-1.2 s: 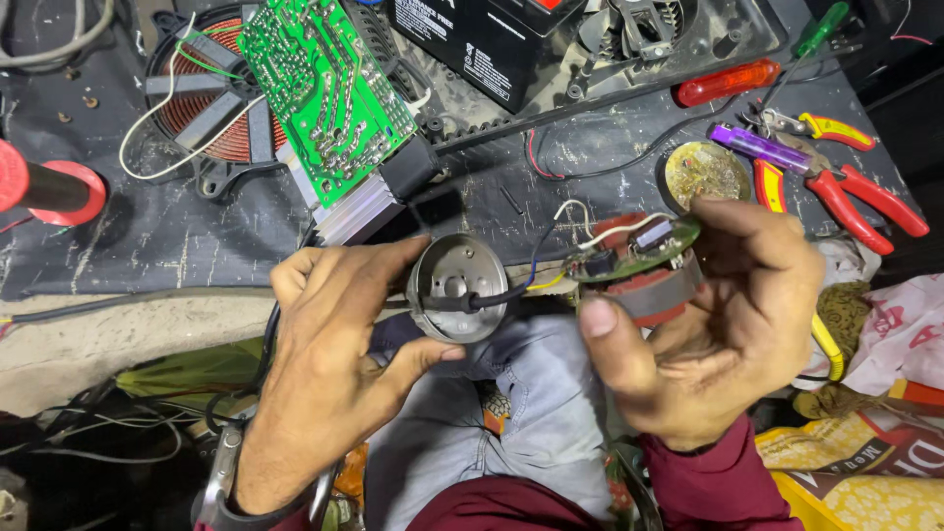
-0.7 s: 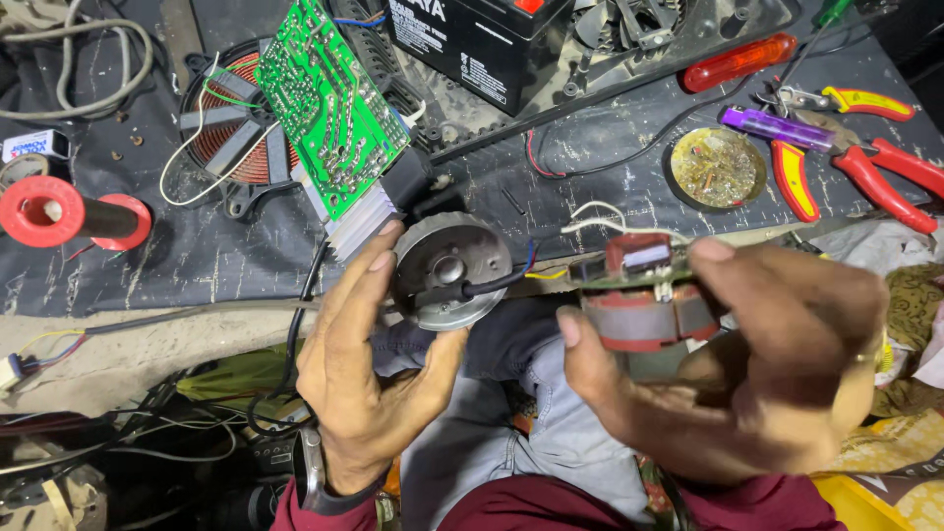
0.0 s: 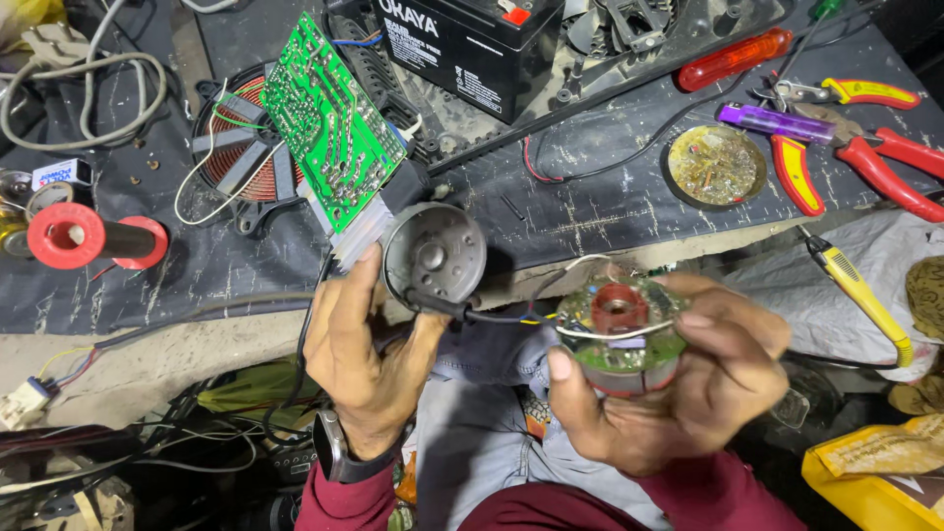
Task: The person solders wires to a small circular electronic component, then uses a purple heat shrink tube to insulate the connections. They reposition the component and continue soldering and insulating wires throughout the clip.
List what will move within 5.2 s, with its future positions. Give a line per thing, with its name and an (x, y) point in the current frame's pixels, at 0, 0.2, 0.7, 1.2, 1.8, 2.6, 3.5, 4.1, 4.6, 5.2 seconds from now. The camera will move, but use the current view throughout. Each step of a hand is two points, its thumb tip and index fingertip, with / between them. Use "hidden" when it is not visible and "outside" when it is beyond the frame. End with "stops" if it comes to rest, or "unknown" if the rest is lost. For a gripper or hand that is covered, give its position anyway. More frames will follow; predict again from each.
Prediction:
round silver metal motor cap: (435, 258) (427, 242) (423, 240) (432, 230) (481, 231) (478, 242) (426, 245) stops
red motor stator with round green circuit board and cable: (619, 332) (589, 229) (579, 219) (579, 219) (579, 219) (582, 233) (526, 211) (517, 220) stops
left hand: (438, 291)/(366, 246) (422, 282)/(379, 241) (437, 270)/(373, 255) (443, 275)/(393, 241) (471, 285)/(446, 246) (485, 291)/(437, 229) (463, 305)/(429, 217) (453, 298)/(440, 260) (465, 306)/(425, 234) (473, 304)/(430, 261)
right hand: (559, 341)/(692, 318) (545, 263)/(659, 209) (484, 285)/(501, 256) (479, 274)/(470, 268) (507, 282)/(493, 268) (550, 278)/(629, 194) (523, 199)/(524, 165) (514, 198)/(517, 182) (505, 206)/(507, 171) (499, 222)/(504, 181)

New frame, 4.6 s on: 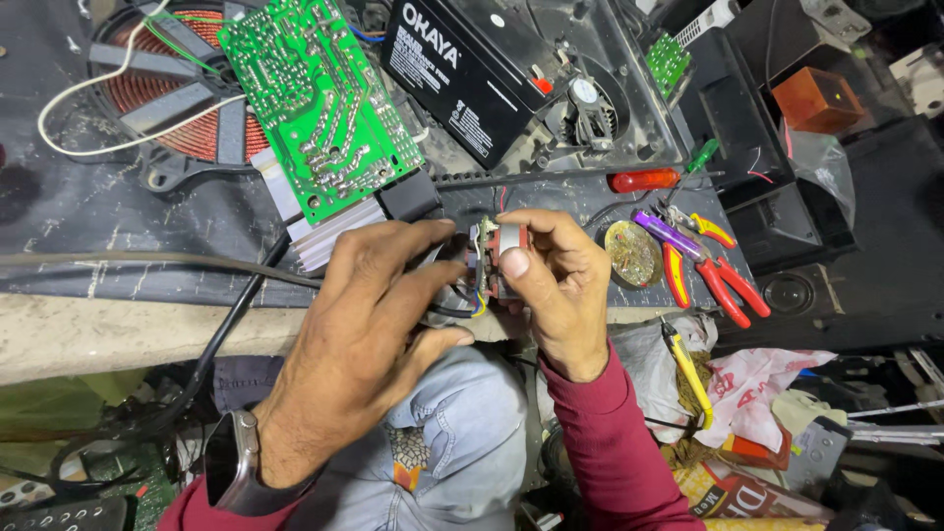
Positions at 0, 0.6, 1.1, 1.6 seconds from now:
round silver metal motor cap: (447, 273) (434, 269) (427, 269) (424, 284)
red motor stator with round green circuit board and cable: (501, 260) (496, 266) (487, 264) (471, 269)
left hand: (463, 345)/(454, 264) (464, 343)/(442, 292) (456, 329)/(407, 244) (441, 325)/(414, 238)
right hand: (513, 255)/(507, 220) (496, 267)/(500, 228) (485, 289)/(493, 223) (450, 306)/(467, 226)

